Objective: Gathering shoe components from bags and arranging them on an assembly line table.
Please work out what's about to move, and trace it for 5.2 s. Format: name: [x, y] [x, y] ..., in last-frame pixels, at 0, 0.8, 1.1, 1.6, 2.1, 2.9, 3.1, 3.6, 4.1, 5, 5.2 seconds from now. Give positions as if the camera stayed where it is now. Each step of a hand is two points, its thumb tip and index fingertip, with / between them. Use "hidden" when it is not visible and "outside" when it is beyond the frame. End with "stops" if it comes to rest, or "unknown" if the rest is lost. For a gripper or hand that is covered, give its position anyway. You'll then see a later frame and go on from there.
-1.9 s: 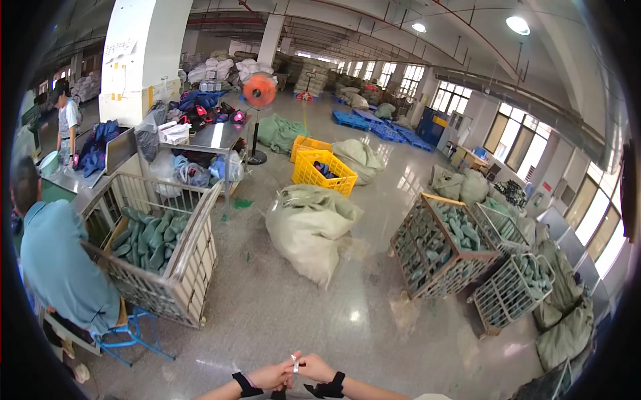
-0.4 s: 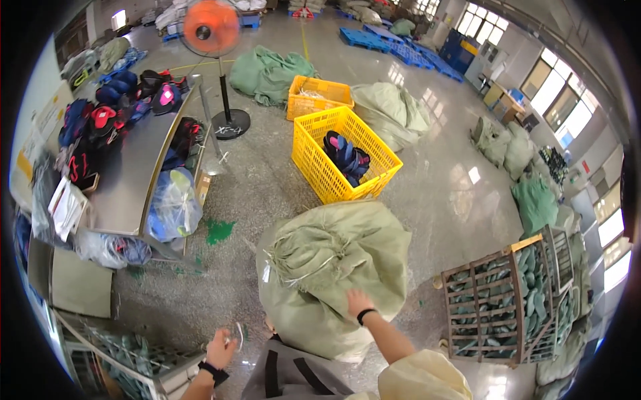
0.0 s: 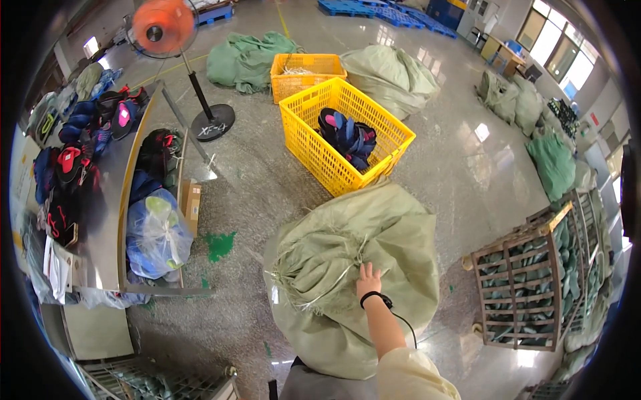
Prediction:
large pale green woven sack: [351, 275] [355, 293] [338, 299] [334, 290] [344, 296] [359, 298] [336, 318] [322, 303] [322, 303] hidden hidden
strung bundle of navy shoe uppers: hidden [375, 303] [375, 303] [375, 303] [391, 309] [404, 343] [489, 398] hidden [66, 256] [40, 180] [36, 186]
knotted white tie string: [259, 371] [277, 347] [214, 372] [214, 382] [243, 395] [251, 398] outside [257, 326] hidden hidden hidden
left hand: outside [325, 354]/[323, 351] [266, 375]/[260, 373] [260, 359]/[241, 343] [294, 387]/[281, 365] [303, 384]/[287, 364] [310, 390]/[305, 372] [244, 317]/[256, 310] [141, 284]/[134, 265] [83, 229]/[83, 228] [90, 253]/[81, 250]
right hand: [362, 283]/[361, 275] outside [368, 358]/[369, 358] [387, 326]/[395, 327] [363, 332]/[375, 325] [409, 314]/[409, 310] [509, 312]/[496, 306] unknown

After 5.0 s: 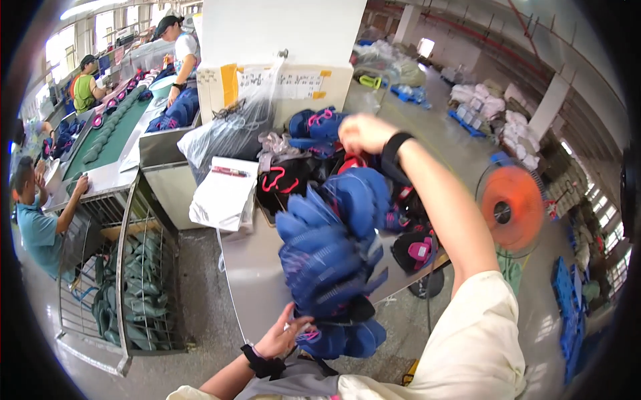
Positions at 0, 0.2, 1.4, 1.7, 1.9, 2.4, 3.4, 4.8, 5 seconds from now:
strung bundle of navy shoe uppers: [330, 262] [316, 262] [286, 252] [301, 245] [295, 243] [298, 249] [291, 250] [292, 255] [290, 259]
white tie string: hidden hidden hidden hidden hidden [300, 234] [300, 230] [279, 224] [300, 210]
knotted white tie string: hidden hidden [235, 330] [219, 251] [227, 247] [224, 251] [247, 251] hidden [244, 260]
left hand: [298, 329]/[295, 306] [272, 310]/[268, 289] [243, 338]/[236, 328] [282, 245]/[288, 230] [280, 229]/[277, 227] [275, 236]/[273, 235] [295, 233]/[291, 231] [279, 217]/[276, 215] [295, 243]/[291, 237]
right hand: [340, 143]/[346, 147] [350, 197]/[343, 188] [338, 302]/[328, 295] [294, 221]/[284, 216] [295, 225]/[290, 219] [305, 219]/[310, 217] [311, 206]/[314, 213] [276, 219]/[280, 227] [297, 212]/[308, 230]

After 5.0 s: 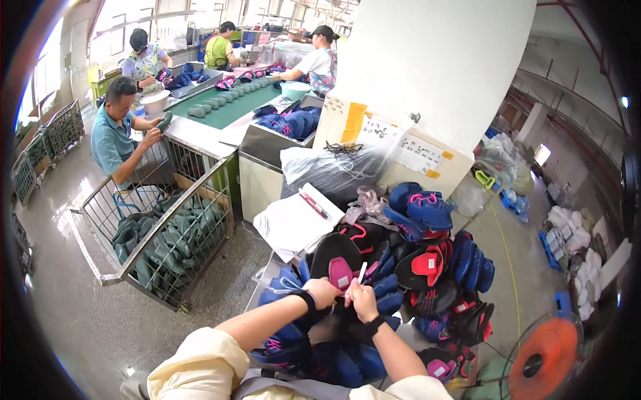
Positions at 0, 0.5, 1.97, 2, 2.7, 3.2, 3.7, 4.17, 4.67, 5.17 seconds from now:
strung bundle of navy shoe uppers: [320, 315] [327, 314] [335, 298] stops
loose stack of navy shoe uppers: hidden hidden [393, 324] [394, 325] [386, 328] [388, 330] [405, 281] [186, 215] [199, 135] [253, 78]
white tie string: [359, 278] [395, 301] [308, 367] [310, 363] [274, 324] [288, 329] [299, 333] stops
knotted white tie string: [280, 288] [290, 283] [291, 383] [295, 378] [269, 262] hidden hidden hidden [158, 156] [240, 112]
left hand: [335, 303]/[335, 295] [344, 294]/[340, 289] [301, 374]/[298, 376] [308, 368]/[305, 372] [345, 255]/[339, 230] [375, 297]/[358, 289] [377, 262]/[370, 247] [156, 198]/[160, 200] [173, 136]/[177, 139] [227, 79]/[234, 77]
right hand: [355, 279]/[354, 300] [385, 301]/[368, 322] [400, 379]/[414, 373] [401, 380]/[415, 373] [384, 375]/[414, 362] [384, 375]/[411, 359] [403, 374]/[450, 340] [199, 273]/[245, 219] [205, 173]/[241, 136] [261, 115]/[283, 87]

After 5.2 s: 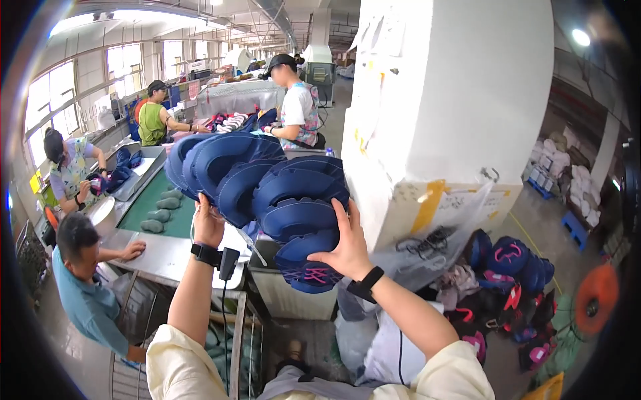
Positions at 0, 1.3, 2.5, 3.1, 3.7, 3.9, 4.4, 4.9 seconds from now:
strung bundle of navy shoe uppers: [469, 345] [469, 345] [473, 394] hidden hidden hidden hidden hidden
loose stack of navy shoe uppers: [265, 195] [298, 202] [298, 202] [298, 202] hidden hidden hidden hidden
knotted white tie string: [250, 245] [296, 162] outside hidden hidden hidden hidden hidden
left hand: [200, 194]/[209, 186] [313, 169]/[316, 168] [487, 380]/[484, 384] unknown
right hand: [311, 256]/[335, 200] [405, 283]/[407, 272] unknown

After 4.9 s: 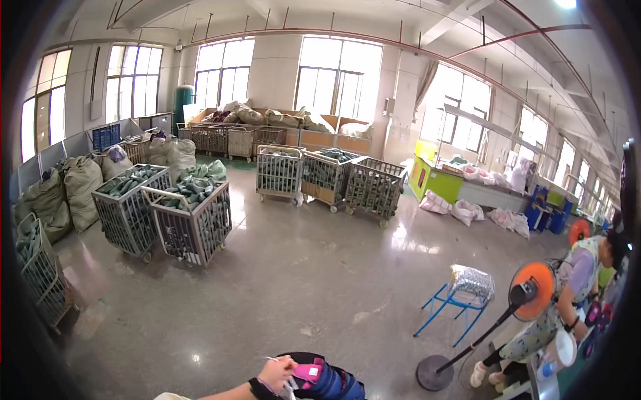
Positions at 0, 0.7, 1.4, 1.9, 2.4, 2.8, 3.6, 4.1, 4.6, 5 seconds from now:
strung bundle of navy shoe uppers: [320, 380] [378, 260] [440, 228] [465, 232] [506, 247] [567, 226] [580, 303] [573, 289] [573, 289] hidden
white tie string: [272, 359] [416, 256] [470, 235] [480, 232] [514, 252] [563, 225] [569, 292] [557, 242] [506, 227] [477, 226]
knotted white tie string: hidden [347, 274] hidden hidden hidden [551, 237] [568, 307] [546, 269] [513, 226] hidden
left hand: [290, 358]/[294, 366] [348, 259]/[349, 263] [402, 234]/[399, 236] [460, 231]/[461, 232] [508, 247]/[509, 248] [561, 231]/[559, 231] [580, 305]/[579, 306] [547, 255]/[544, 258] [514, 227]/[514, 226] [475, 223]/[475, 226]
right hand: [362, 386]/[363, 388] [404, 267]/[401, 273] [470, 227]/[466, 228] [469, 235]/[467, 237] [513, 252]/[510, 253] [562, 229]/[560, 234] [559, 297]/[560, 299] [552, 241]/[550, 244] [487, 238]/[489, 239] [469, 229]/[462, 228]

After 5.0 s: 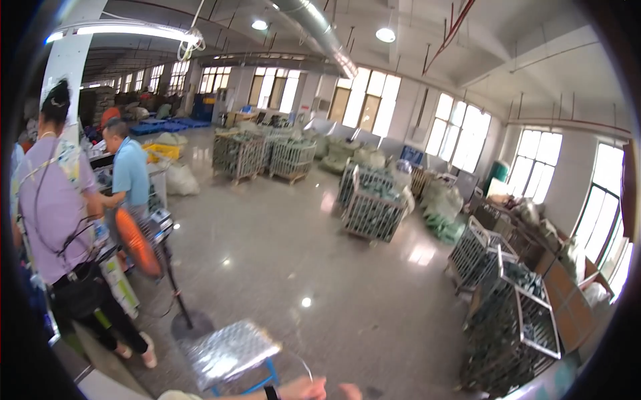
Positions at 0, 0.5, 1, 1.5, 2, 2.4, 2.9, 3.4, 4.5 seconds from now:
white tie string: [302, 365] [336, 287] [314, 249] [289, 197] [258, 174] [222, 170] [205, 159] [180, 151] [166, 152]
knotted white tie string: hidden hidden hidden hidden hidden hidden hidden [185, 144] [158, 152]
left hand: [324, 385]/[322, 394] [340, 304]/[335, 306] [309, 255]/[307, 260] [285, 198]/[289, 200] [256, 177]/[258, 183] [224, 169]/[223, 171] [206, 153]/[205, 157] [182, 143]/[184, 144] [166, 151]/[165, 152]
right hand: outside/[343, 386] [372, 337]/[369, 342] [338, 251]/[332, 252] [297, 193]/[297, 194] [254, 181]/[254, 184] [225, 173]/[221, 177] [207, 161]/[207, 162] [184, 159]/[184, 160] [189, 168]/[191, 169]

